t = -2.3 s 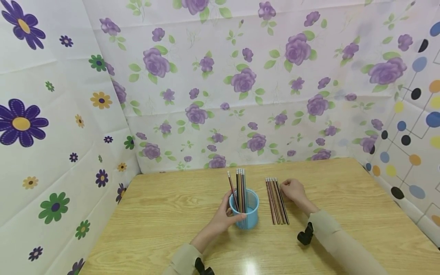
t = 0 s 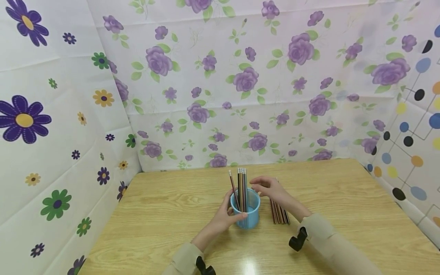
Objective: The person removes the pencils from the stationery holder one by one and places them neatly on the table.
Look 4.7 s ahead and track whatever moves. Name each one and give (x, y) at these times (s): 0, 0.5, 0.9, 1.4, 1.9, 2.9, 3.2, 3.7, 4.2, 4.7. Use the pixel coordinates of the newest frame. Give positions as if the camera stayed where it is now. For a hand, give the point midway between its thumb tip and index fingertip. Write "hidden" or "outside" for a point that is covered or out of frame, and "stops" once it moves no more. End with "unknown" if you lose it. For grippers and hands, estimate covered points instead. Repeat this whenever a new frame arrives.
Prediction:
light blue pencil: (247, 194) (247, 194) (247, 194) (247, 194) (248, 193) (250, 191) (252, 188) (253, 186) (255, 185) (258, 183)
right hand: (248, 183) (245, 184) (243, 183) (242, 183) (244, 181) (248, 176) (249, 175) (252, 172) (254, 171) (257, 169)

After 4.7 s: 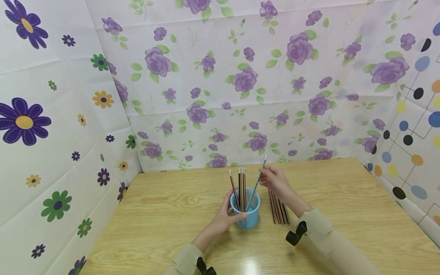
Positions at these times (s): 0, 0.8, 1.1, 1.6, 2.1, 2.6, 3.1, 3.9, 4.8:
light blue pencil: (257, 183) (263, 180) (266, 181) (270, 183) (271, 186) (272, 191) (273, 196) (277, 200) (283, 201)
right hand: (256, 169) (264, 168) (266, 168) (269, 169) (269, 173) (269, 178) (269, 180) (271, 184) (276, 185)

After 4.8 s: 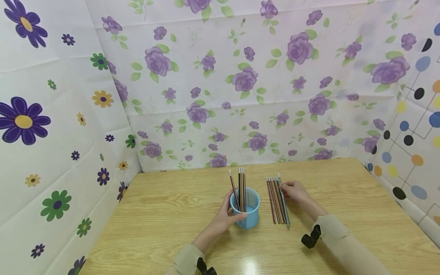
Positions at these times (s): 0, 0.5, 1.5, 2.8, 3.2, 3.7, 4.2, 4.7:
right hand: (276, 185) (279, 185) (279, 188) (278, 183) (271, 180) (262, 180) (250, 181) (243, 184)

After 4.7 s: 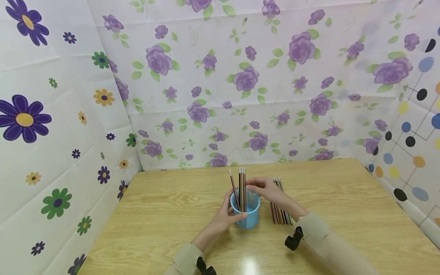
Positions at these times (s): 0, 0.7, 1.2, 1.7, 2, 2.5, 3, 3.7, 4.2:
red striped pencil: (245, 194) (247, 194) (250, 193) (253, 191) (253, 188) (254, 186) (256, 185) (260, 182) (268, 177)
right hand: (243, 183) (242, 184) (245, 182) (248, 179) (249, 177) (251, 174) (253, 172) (258, 168) (266, 163)

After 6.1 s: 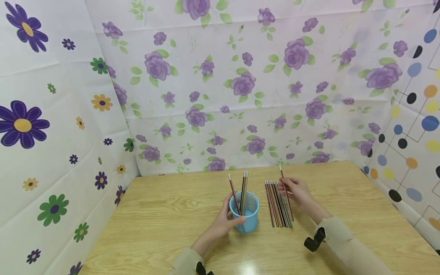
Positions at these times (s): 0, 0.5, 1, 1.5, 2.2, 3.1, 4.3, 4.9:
red striped pencil: (287, 193) (289, 197) (291, 200) (292, 202) (288, 203) (287, 203) (289, 211) (289, 211)
right hand: (276, 178) (280, 181) (281, 183) (282, 186) (280, 191) (280, 191) (272, 179) (266, 177)

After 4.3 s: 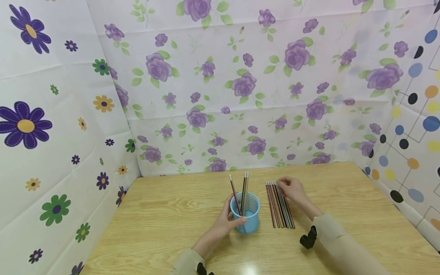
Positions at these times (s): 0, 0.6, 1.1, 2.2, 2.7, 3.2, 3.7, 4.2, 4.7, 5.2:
yellow pencil: (246, 198) (246, 198) (246, 198) (246, 198) (246, 197) (249, 193) (253, 190) (256, 185) (262, 183) (265, 182)
right hand: (273, 180) (267, 177) (258, 180) (244, 186) (243, 187) (247, 181) (253, 175) (258, 172) (264, 170) (267, 169)

